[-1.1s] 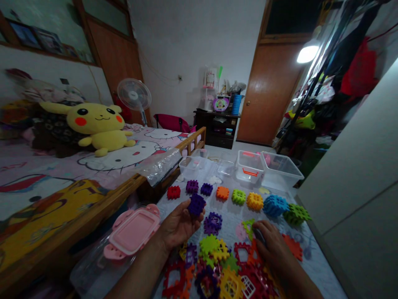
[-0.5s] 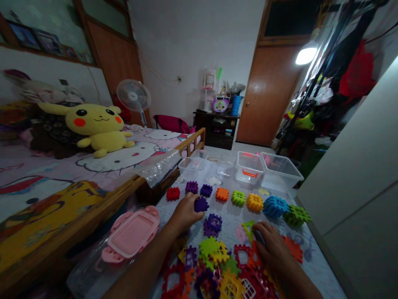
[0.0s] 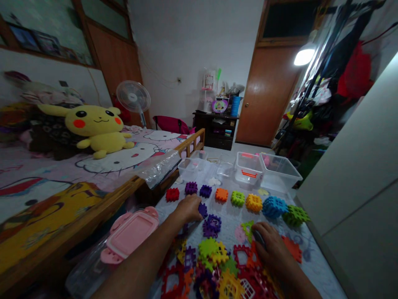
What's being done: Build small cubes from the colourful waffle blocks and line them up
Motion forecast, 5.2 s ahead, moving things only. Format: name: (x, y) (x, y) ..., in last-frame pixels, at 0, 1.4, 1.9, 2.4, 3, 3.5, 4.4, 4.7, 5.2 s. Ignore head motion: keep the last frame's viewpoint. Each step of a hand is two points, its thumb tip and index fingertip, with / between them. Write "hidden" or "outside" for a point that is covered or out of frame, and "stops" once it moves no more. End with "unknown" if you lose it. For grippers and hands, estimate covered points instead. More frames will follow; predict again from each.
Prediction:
dark purple solid waffle tile: (203, 210) (208, 189) (206, 190) (206, 190) (206, 190) (206, 190) hidden hidden hidden
dark purple waffle frame: (212, 224) (212, 224) (212, 224) (217, 226) (207, 213) (200, 214) (207, 191) (209, 188) (207, 189)
left hand: (200, 220)/(201, 209) (204, 195)/(208, 189) (202, 198)/(212, 184) (213, 233)/(218, 226) (204, 222)/(212, 207) (190, 216)/(201, 205) (201, 198)/(208, 190) (205, 191)/(212, 186) (205, 192)/(215, 183)

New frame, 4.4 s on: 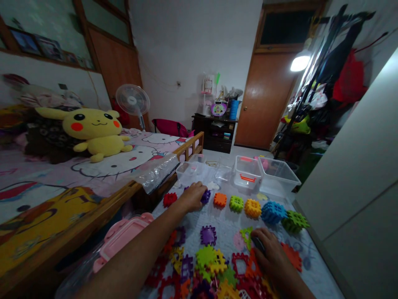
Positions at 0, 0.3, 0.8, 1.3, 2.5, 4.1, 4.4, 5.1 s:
pile of colourful waffle blocks: (219, 275) (219, 275) (219, 275) (219, 275) (223, 288) (219, 266) (220, 266) (220, 260)
left hand: (199, 203)/(206, 195) (203, 196)/(210, 191) (204, 198)/(214, 188) (200, 245)/(209, 241) outside outside/(196, 259) outside/(194, 259) (185, 265)/(196, 245)
right hand: (257, 249)/(249, 239) (257, 249)/(249, 239) (258, 249)/(249, 240) (256, 247)/(250, 240) (258, 263)/(252, 238) outside/(271, 290) unknown

